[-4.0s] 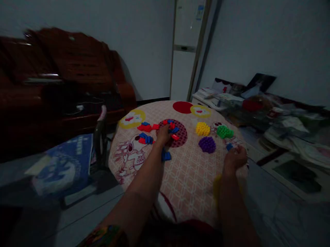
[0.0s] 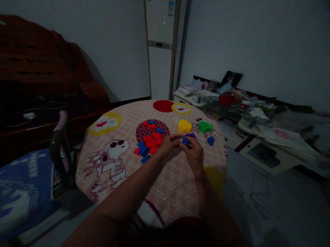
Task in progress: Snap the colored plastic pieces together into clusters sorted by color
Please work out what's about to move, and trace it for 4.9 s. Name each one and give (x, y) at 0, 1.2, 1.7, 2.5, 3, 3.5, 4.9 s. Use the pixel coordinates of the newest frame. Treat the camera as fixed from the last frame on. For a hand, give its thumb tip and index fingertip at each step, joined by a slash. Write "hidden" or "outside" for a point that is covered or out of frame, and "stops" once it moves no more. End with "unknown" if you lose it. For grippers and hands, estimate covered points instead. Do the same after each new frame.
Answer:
blue plastic piece: (186, 141) (218, 140) (215, 140) hidden hidden hidden hidden
blue plastic piece: (151, 122) (151, 122) (151, 122) (166, 127) (177, 131) (188, 146) hidden
left hand: (184, 140)/(184, 137) (187, 146)/(186, 143) (185, 146)/(185, 143) (157, 126)/(156, 125) (177, 136)/(177, 128) (190, 150)/(191, 137) (164, 131)/(166, 129)
right hand: (182, 143)/(183, 138) (215, 144)/(216, 135) (215, 142)/(216, 136) (218, 143)/(217, 139) (220, 140)/(220, 136) (193, 143)/(193, 147) (223, 142)/(222, 146)

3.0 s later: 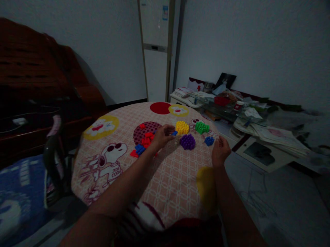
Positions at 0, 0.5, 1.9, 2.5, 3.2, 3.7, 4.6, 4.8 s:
blue plastic piece: (175, 133) (185, 147) hidden hidden hidden hidden hidden hidden
blue plastic piece: (157, 133) (157, 133) hidden (179, 142) (214, 144) (212, 144) hidden hidden
blue plastic piece: (139, 148) (139, 148) (139, 148) (139, 148) (139, 148) (139, 148) (139, 148) (149, 147)
left hand: (175, 138)/(174, 130) (188, 151)/(188, 139) (162, 133)/(163, 131) (177, 145)/(180, 141) (182, 145)/(185, 143) (181, 146)/(183, 143) (139, 150)/(141, 149) (143, 150)/(145, 148)
right hand: (217, 141)/(217, 137) (190, 144)/(190, 149) (220, 142)/(218, 146) (194, 144)/(193, 143) (217, 147)/(216, 145) (215, 146)/(214, 144) (202, 147)/(202, 145) (199, 147)/(198, 146)

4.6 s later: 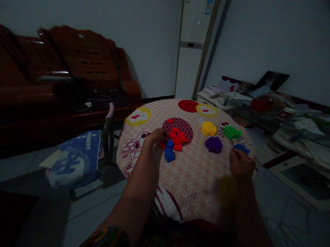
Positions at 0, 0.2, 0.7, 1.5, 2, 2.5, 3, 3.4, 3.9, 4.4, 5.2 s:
blue plastic piece: (170, 142) (179, 143) (205, 144) (239, 146) (237, 146) hidden hidden hidden hidden hidden hidden
blue plastic piece: (170, 146) (170, 146) hidden hidden hidden hidden hidden hidden (203, 143) (211, 148) (242, 153)
left hand: (166, 141)/(167, 141) (170, 142)/(171, 140) (203, 144)/(201, 140) (174, 147)/(175, 145) (176, 149)/(177, 147) (173, 148)/(175, 145) (171, 150)/(174, 144) (173, 147)/(174, 142) (205, 148)/(201, 144) (211, 146)/(204, 143) (210, 145)/(209, 141)
right hand: (232, 152)/(231, 150) (228, 152)/(226, 150) (205, 149)/(203, 150) (238, 149)/(240, 152) (236, 148)/(239, 149) (229, 145)/(229, 146) (218, 149)/(217, 150) (215, 151)/(213, 152) (202, 149)/(203, 143) (211, 151)/(212, 147) (241, 157)/(241, 155)

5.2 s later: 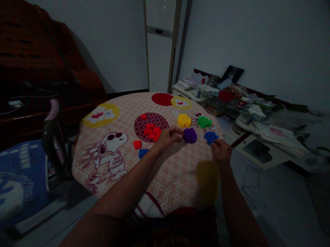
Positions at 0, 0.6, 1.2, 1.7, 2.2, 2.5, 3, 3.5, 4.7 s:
blue plastic piece: (144, 154) (144, 154) (142, 157) (170, 147) (204, 143) (216, 141) hidden hidden hidden
blue plastic piece: (143, 153) (143, 153) (143, 153) (143, 153) (143, 153) (143, 153) (143, 153) (140, 153) (215, 142)
left hand: (183, 137)/(183, 134) (153, 125)/(151, 121) (140, 137)/(139, 138) (140, 135)/(138, 138) stops
right hand: (212, 144)/(212, 142) (212, 141)/(212, 139) (145, 159)/(150, 157) (169, 149)/(172, 150) unknown

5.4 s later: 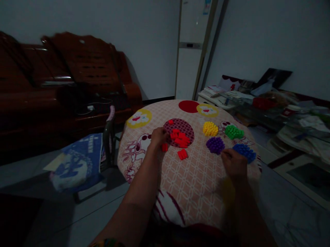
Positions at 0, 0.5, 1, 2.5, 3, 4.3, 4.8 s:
red plastic piece: hidden hidden (212, 152) (228, 160) stops
red plastic piece: hidden hidden (177, 131) (177, 131) (177, 131) (175, 129) (207, 148)
left hand: (167, 134)/(167, 134) (189, 144)/(189, 141) (207, 155)/(206, 156) (219, 159)/(216, 157) (219, 164)/(217, 163) (175, 131)/(175, 126) (206, 149)/(203, 147)
right hand: (223, 154)/(222, 154) (208, 156)/(206, 158) (210, 153)/(209, 150) (224, 163)/(228, 157) (225, 166)/(227, 157) (231, 166)/(232, 159) (231, 166)/(232, 159)

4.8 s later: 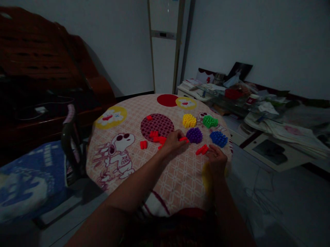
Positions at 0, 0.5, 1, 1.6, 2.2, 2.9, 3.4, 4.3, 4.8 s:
red plastic piece: (184, 139) (188, 148) (196, 148) (198, 150) (198, 150) (198, 150) (198, 150) (198, 149) hidden
red plastic piece: (162, 140) (162, 140) (162, 140) (162, 140) (168, 136) (192, 154) (201, 156) (198, 154) hidden
red plastic piece: (154, 134) (154, 134) (154, 134) (154, 134) (154, 134) (154, 134) (154, 134) (156, 133) (205, 152)
left hand: (185, 141)/(182, 139) (189, 153)/(187, 146) (199, 156)/(195, 149) (190, 150)/(191, 143) (169, 139)/(168, 138) (187, 153)/(189, 151) (199, 156)/(200, 156) (158, 134)/(155, 132) (207, 154)/(206, 152)

